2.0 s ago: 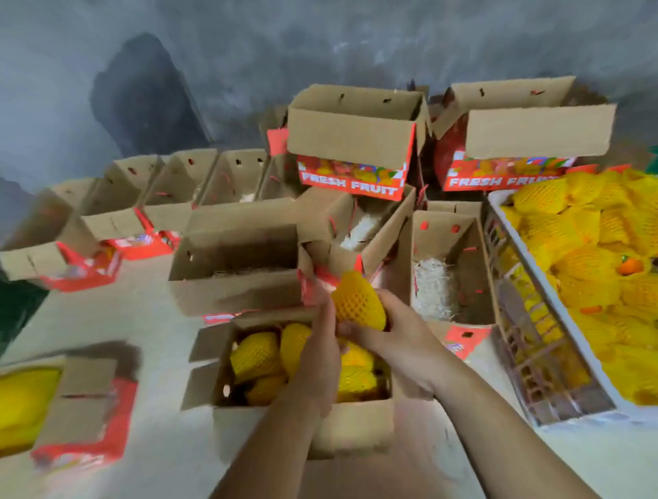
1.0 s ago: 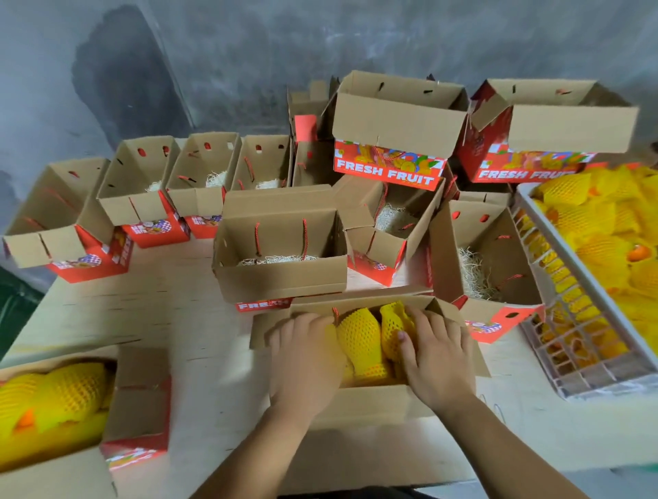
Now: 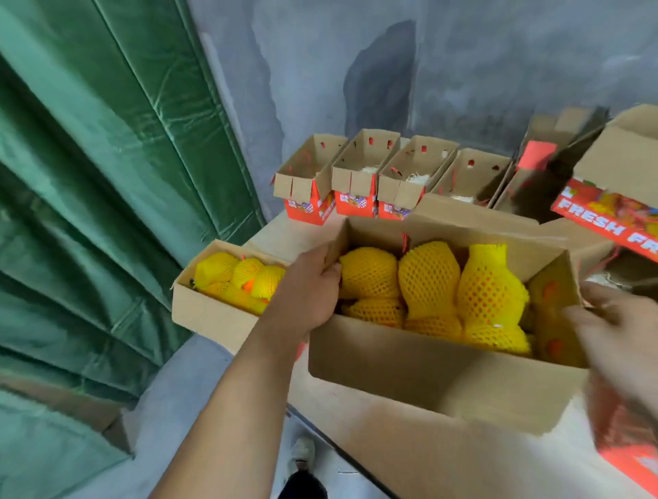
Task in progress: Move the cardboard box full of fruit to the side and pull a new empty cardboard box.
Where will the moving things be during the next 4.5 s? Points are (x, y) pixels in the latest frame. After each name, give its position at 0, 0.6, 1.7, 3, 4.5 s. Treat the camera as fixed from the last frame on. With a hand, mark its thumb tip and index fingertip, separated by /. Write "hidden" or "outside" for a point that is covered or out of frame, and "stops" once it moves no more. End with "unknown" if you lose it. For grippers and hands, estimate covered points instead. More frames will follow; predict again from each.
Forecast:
red cardboard fruit box: (442, 324) (291, 230) (290, 250) stops
red cardboard fruit box with straw lining: (493, 226) (493, 226) (443, 269) (478, 409) (481, 420)
left hand: (334, 262)/(346, 248) (243, 194)/(252, 188) (364, 260)/(375, 249) (423, 331)/(433, 324) (433, 330)/(444, 326)
right hand: (573, 310)/(546, 287) (340, 224)/(333, 221) (404, 300)/(409, 300) (636, 401)/(595, 398) (512, 280)/(530, 269)

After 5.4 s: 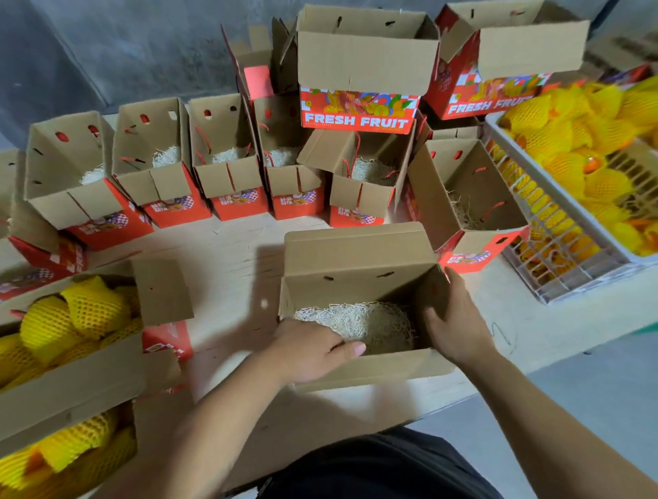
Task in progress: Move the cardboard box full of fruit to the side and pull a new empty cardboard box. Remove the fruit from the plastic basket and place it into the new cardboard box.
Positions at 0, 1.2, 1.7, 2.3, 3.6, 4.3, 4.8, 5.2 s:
red cardboard fruit box with straw lining: (365, 319) (347, 304) stops
fruit in yellow foam net: hidden (573, 164) (573, 164) (561, 168) (598, 182) (330, 298) (304, 309) (314, 320)
fruit in yellow foam net: hidden hidden hidden hidden (637, 172) (388, 299) (351, 318) (352, 314)
left hand: (365, 345)/(328, 360) (613, 203)/(608, 201) (605, 200)/(581, 199) (618, 208)/(583, 188) (631, 184)/(590, 164) (338, 282)/(319, 281) (326, 295)/(307, 294) (442, 228)/(452, 224)
right hand: (427, 308)/(444, 274) (637, 212)/(632, 197) outside/(640, 216) (564, 175)/(568, 157) outside/(649, 151) (387, 283)/(383, 285) (364, 301)/(359, 299) (449, 235)/(442, 221)

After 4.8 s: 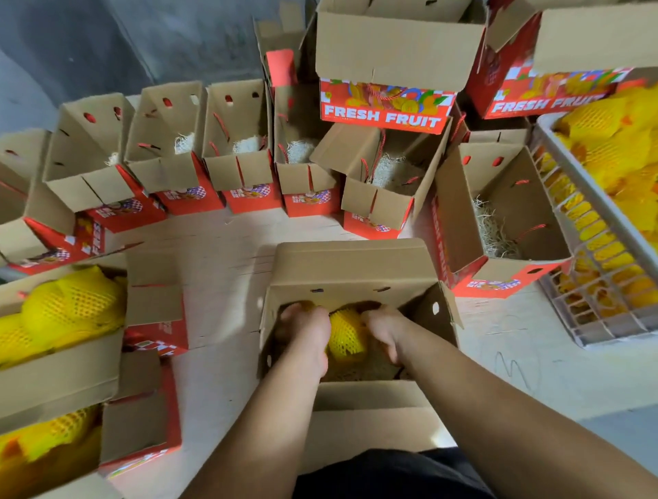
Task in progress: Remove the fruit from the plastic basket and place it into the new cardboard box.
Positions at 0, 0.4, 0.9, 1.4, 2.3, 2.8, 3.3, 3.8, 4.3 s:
fruit in yellow foam net: (298, 319) (307, 332) stops
fruit in yellow foam net: outside outside outside outside outside (585, 219) (406, 249) (389, 328) (455, 315)
left hand: (321, 310)/(303, 304) (455, 256)/(467, 253) outside outside/(657, 227) outside (601, 233)/(610, 222) (395, 268)/(403, 275) (357, 331)/(362, 335) (594, 260)/(600, 265)
right hand: (361, 320)/(359, 316) (462, 266)/(455, 250) outside outside outside (578, 262)/(590, 221) (398, 256)/(394, 240) (381, 312)/(371, 301) (595, 272)/(580, 247)

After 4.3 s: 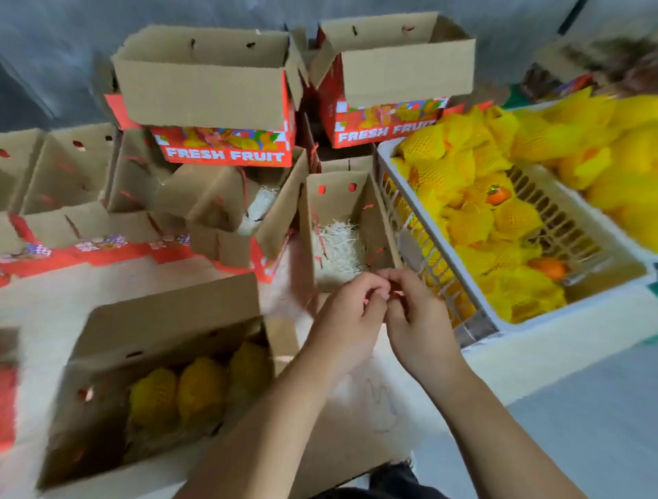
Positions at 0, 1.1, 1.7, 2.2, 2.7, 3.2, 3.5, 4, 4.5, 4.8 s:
fruit in yellow foam net: (491, 193) (498, 182) (484, 207) (484, 207) (491, 216) (492, 207) (502, 208) (221, 326) (139, 432) (146, 433)
fruit in yellow foam net: hidden hidden (527, 163) (527, 163) (527, 163) (495, 191) (580, 209) (276, 322) (143, 437) (170, 437)
left hand: (384, 290)/(392, 294) (484, 228)/(467, 220) (499, 226)/(464, 187) (494, 223)/(464, 180) (511, 235)/(472, 205) (519, 222)/(479, 195) (523, 205)/(503, 186) (231, 320)/(235, 294) (153, 437)/(166, 407) (161, 431)/(176, 409)
right hand: (391, 300)/(376, 277) (487, 186)/(508, 175) (487, 209)/(464, 192) (478, 210)/(466, 197) (490, 203)/(470, 207) (487, 233)/(493, 202) (554, 205)/(554, 188) (297, 317)/(286, 272) (184, 438)/(175, 404) (177, 421)/(189, 399)

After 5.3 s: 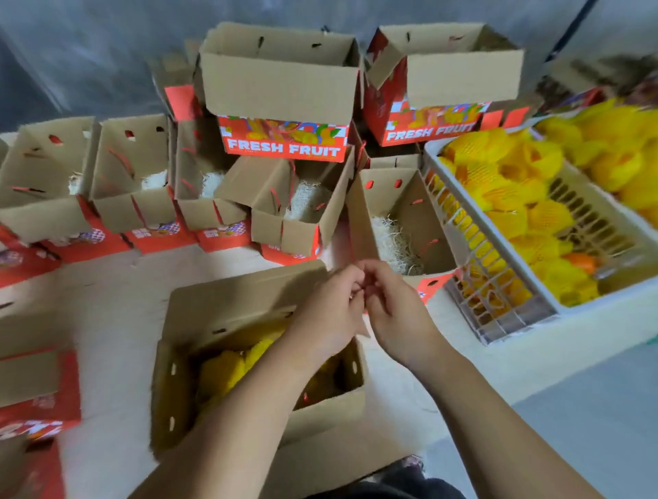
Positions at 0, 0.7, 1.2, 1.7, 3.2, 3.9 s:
fruit in yellow foam net: (486, 185) (486, 185) (480, 178) (517, 214) (481, 238) (224, 366)
fruit in yellow foam net: hidden hidden hidden (536, 183) (553, 215) (262, 396)
left hand: (357, 293)/(366, 295) (520, 218)/(510, 220) (514, 225)/(500, 223) (549, 215)/(513, 197) (515, 220)/(479, 214) (213, 342)/(209, 334)
right hand: (375, 296)/(352, 273) (522, 206)/(514, 188) (470, 181)/(490, 170) (521, 189)/(506, 199) (541, 217)/(550, 199) (276, 410)/(268, 378)

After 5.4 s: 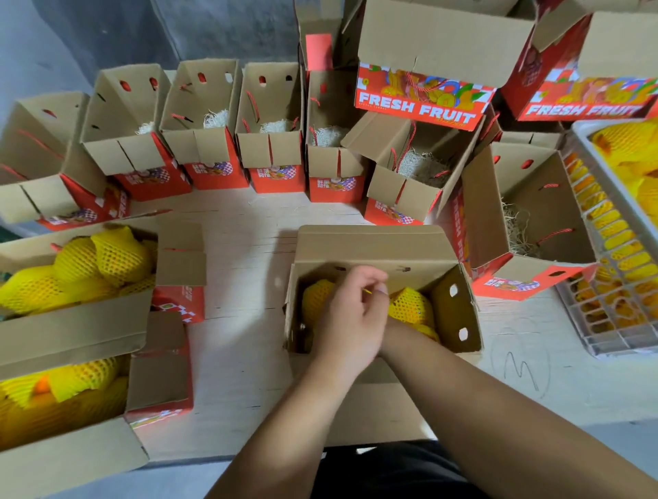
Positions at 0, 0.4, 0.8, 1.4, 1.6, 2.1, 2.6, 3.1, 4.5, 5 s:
fruit in yellow foam net: hidden hidden outside outside outside outside outside outside (359, 315) (366, 311)
fruit in yellow foam net: outside outside outside outside outside outside outside outside (394, 284) (433, 282)
left hand: (380, 288)/(386, 280) (479, 276)/(490, 265) outside outside outside outside outside outside (367, 262)/(396, 270) (373, 333)/(362, 292)

